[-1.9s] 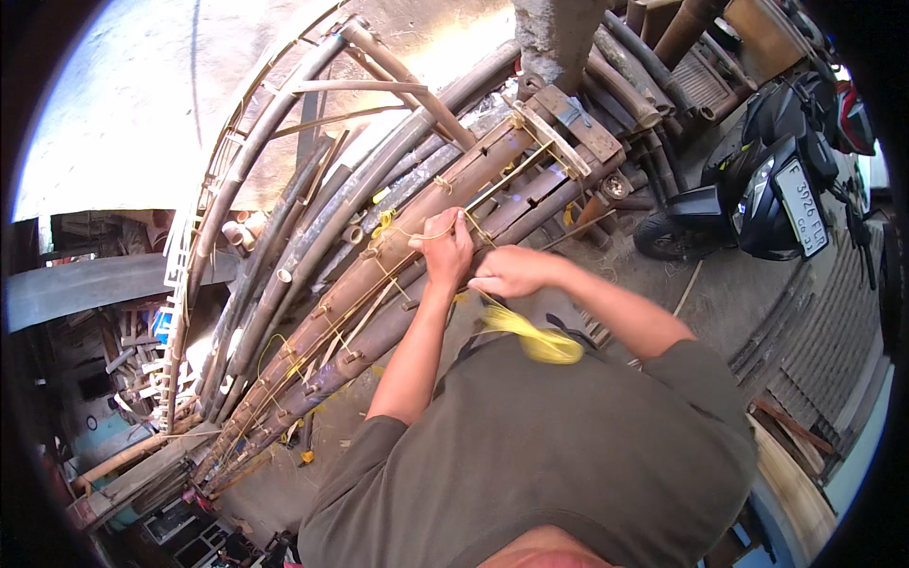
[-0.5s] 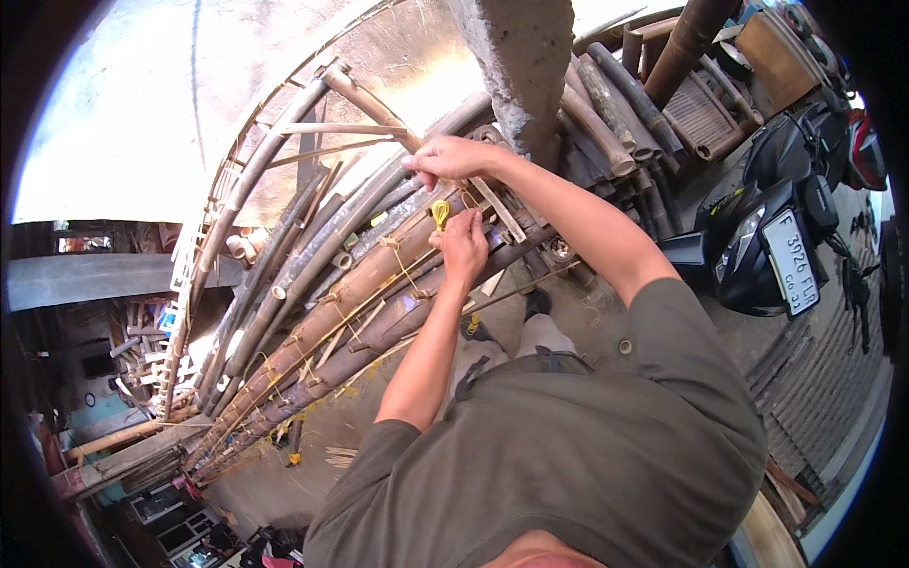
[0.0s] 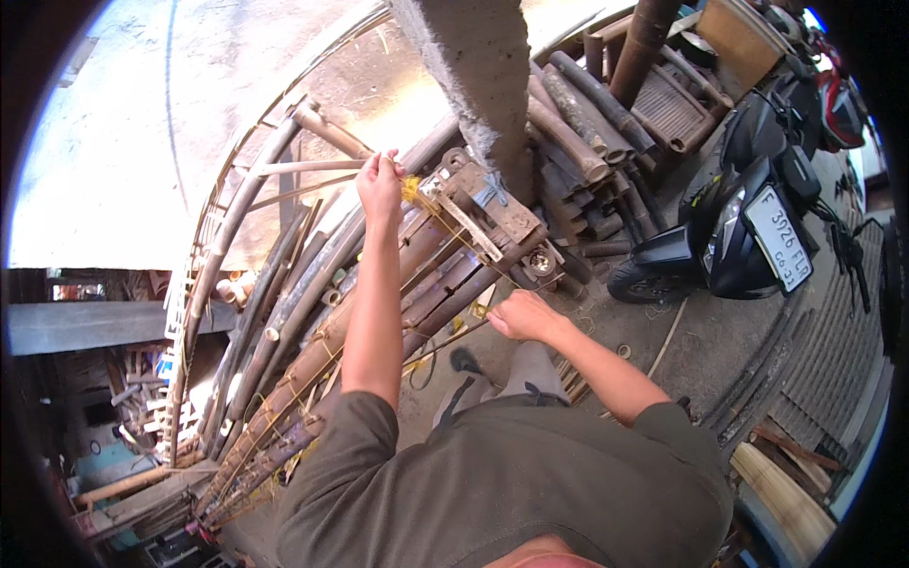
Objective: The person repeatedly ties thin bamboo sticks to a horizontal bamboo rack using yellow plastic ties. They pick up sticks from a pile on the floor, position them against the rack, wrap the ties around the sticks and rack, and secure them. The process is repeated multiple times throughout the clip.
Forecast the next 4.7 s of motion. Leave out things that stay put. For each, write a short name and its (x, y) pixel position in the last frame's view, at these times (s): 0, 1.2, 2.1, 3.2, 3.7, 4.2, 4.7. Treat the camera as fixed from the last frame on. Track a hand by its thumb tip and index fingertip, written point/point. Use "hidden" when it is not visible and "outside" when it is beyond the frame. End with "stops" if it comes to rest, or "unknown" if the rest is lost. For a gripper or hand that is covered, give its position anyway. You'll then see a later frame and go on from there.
yellow plastic tie: (440, 220) (426, 265) (426, 265) hidden hidden hidden hidden
yellow plastic tie: hidden (297, 344) (329, 359) stops
yellow plastic tie: hidden (290, 414) (289, 421) (285, 424) (274, 428) stops
yellow plastic tie: hidden (268, 434) (268, 434) hidden (284, 432) (300, 399) (300, 399)
left hand: (387, 154)/(401, 158) (338, 350)/(345, 345) (311, 391)/(308, 384) (289, 334)/(292, 328) (280, 397)/(273, 378) (257, 392)/(245, 369) (218, 385)/(213, 380)
right hand: (491, 319)/(509, 321) (288, 360)/(304, 372) (352, 406)/(345, 409) (337, 441)/(347, 439) (324, 458)/(323, 446) (321, 467)/(321, 456) (318, 460)/(321, 450)

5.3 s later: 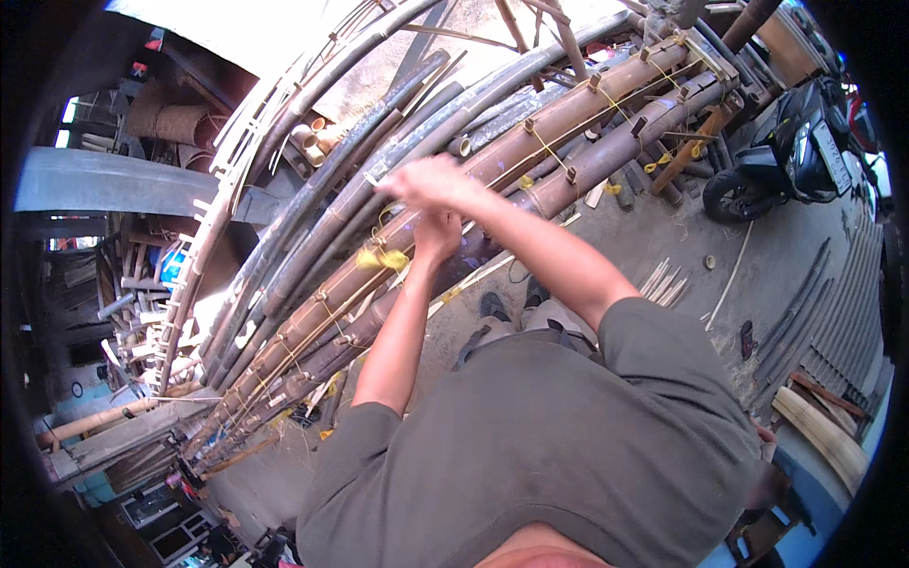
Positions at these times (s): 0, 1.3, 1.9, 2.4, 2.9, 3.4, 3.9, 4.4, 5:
yellow plastic tie: (405, 227) (465, 208) (465, 208) (465, 208) (465, 208) (465, 208) hidden hidden hidden
yellow plastic tie: hidden (401, 264) (396, 282) (391, 264) (394, 259) (394, 259) (394, 259) (394, 259) hidden
yellow plastic tie: hidden (335, 314) (335, 314) (299, 308) (263, 302) (340, 331) (329, 317) stops
yellow plastic tie: hidden hidden hidden hidden (286, 359) (286, 359) (264, 348) (245, 337) (291, 361)
left hand: (458, 204)/(451, 198) (408, 262)/(397, 247) (392, 257)/(398, 258) (367, 206)/(369, 201) (342, 309)/(343, 297) (334, 301)/(340, 301) (306, 260)/(308, 252) (299, 338)/(300, 327) (270, 307)/(280, 306)
right hand: (380, 188)/(404, 191) (438, 261)/(427, 262) (410, 333)/(430, 332) (403, 346)/(400, 333) (260, 310)/(271, 312) (362, 375)/(378, 374) (344, 393)/(345, 384) (244, 337)/(262, 337) (316, 399)/(332, 401)

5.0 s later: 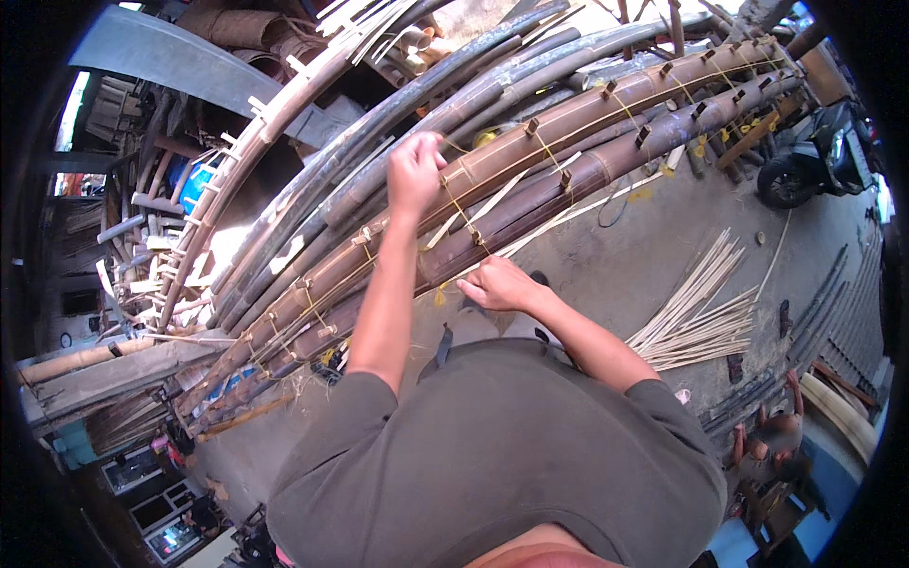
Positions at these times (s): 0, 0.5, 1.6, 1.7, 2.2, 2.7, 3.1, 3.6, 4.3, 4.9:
yellow plastic tie: hidden hidden hidden hidden (327, 304) (268, 312) (314, 314) stops
left hand: (431, 138)/(441, 144) (353, 224)/(351, 223) (352, 197)/(357, 197) (362, 192)/(363, 190) (337, 310)/(332, 294) (321, 300)/(328, 299) (295, 231)/(308, 231) (285, 328)/(286, 324) (290, 334)/(296, 331) (255, 292)/(261, 285)
right hand: (464, 286)/(484, 293) (405, 320)/(400, 323) (397, 341)/(412, 339) (399, 336)/(413, 334) (363, 315)/(350, 317) (283, 338)/(295, 339) (344, 368)/(357, 365) (312, 367)/(309, 367) (297, 392)/(310, 393) (303, 397)/(301, 388)

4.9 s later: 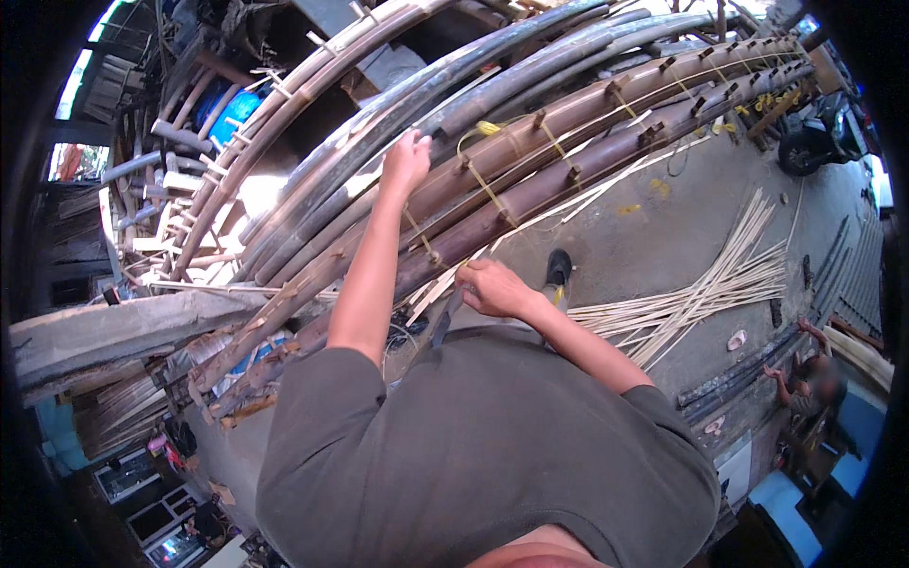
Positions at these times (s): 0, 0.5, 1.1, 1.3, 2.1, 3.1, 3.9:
thin bamboo stick: hidden hidden hidden hidden (695, 303) (779, 260) (811, 105)
yellow plastic tie: (420, 234) (389, 217) (424, 239) (417, 235) hidden hidden hidden
left hand: (420, 136)/(421, 136) (424, 229)/(422, 226) (400, 198)/(411, 200) (397, 166)/(392, 167) (681, 270)/(678, 264) (657, 289)/(644, 287) (746, 133)/(733, 137)
right hand: (467, 293)/(462, 281) (345, 205)/(365, 204) (424, 302)/(440, 308) (439, 300)/(453, 314) (652, 306)/(646, 308) (730, 300)/(728, 306) (779, 95)/(772, 90)

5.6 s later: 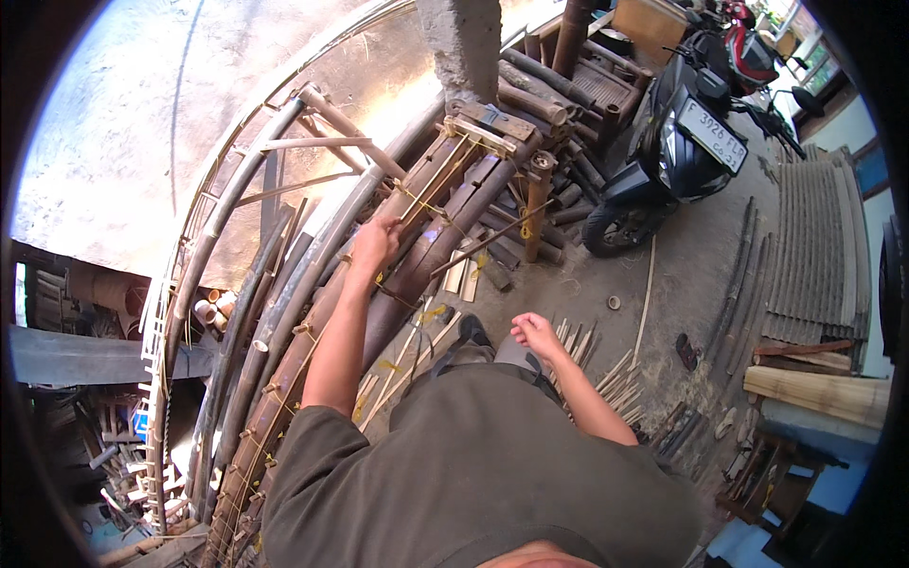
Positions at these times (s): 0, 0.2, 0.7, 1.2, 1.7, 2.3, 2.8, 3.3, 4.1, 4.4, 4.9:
thin bamboo stick: (372, 258) (383, 271) (366, 326) (374, 322) stops
yellow plastic tie: (477, 141) (477, 141) (477, 141) (477, 141) (477, 141) (477, 141) (476, 146) (455, 144) (449, 140) (487, 163) (485, 176)
yellow plastic tie: (423, 203) (423, 203) (423, 210) (401, 198) (413, 211) (426, 212) (421, 197) stops
left hand: (401, 225)/(399, 220) (414, 220)/(414, 215) (427, 222)/(419, 214) (423, 213)/(425, 216) (420, 216)/(423, 218) (381, 183)/(376, 190) (472, 166)/(469, 168) (470, 154)/(466, 155) (469, 159)/(467, 164) (464, 139)/(468, 144) (507, 115)/(504, 116)
right hand: (518, 318)/(513, 322) (492, 269)/(488, 275) (476, 207)/(464, 211) (384, 183)/(401, 175) (417, 215)/(433, 224) (481, 255)/(490, 256) (541, 158)/(529, 158) (394, 129)/(406, 138) (448, 112)/(454, 129) (508, 214)/(516, 224) (469, 198)/(482, 206)

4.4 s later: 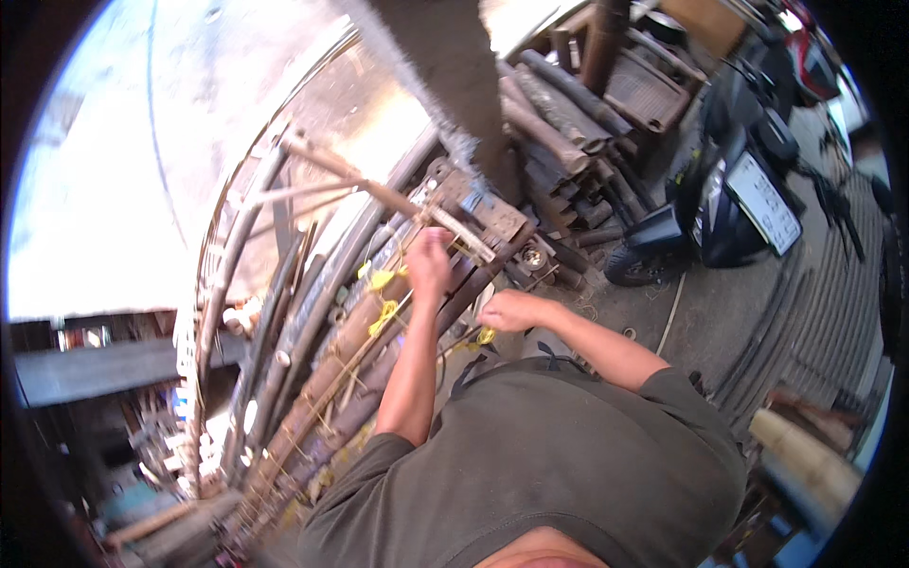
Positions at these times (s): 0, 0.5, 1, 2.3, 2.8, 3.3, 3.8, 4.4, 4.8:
yellow plastic tie: (462, 263) (465, 285) (469, 326) hidden hidden (447, 244) stops
left hand: (436, 233)/(444, 233) (491, 191)/(491, 187) (547, 308)/(553, 292) (429, 510)/(446, 496) (302, 440)/(299, 419) (360, 369)/(356, 366) (356, 367)/(360, 362) (317, 312)/(324, 311) (314, 400)/(312, 395)
right hand: (483, 320)/(495, 323) (437, 312)/(456, 311) (457, 344)/(471, 330) (447, 462)/(454, 462) (404, 458)/(408, 456) (420, 377)/(415, 371) (308, 348)/(327, 338) (385, 423)/(398, 421) (356, 437)/(354, 442)

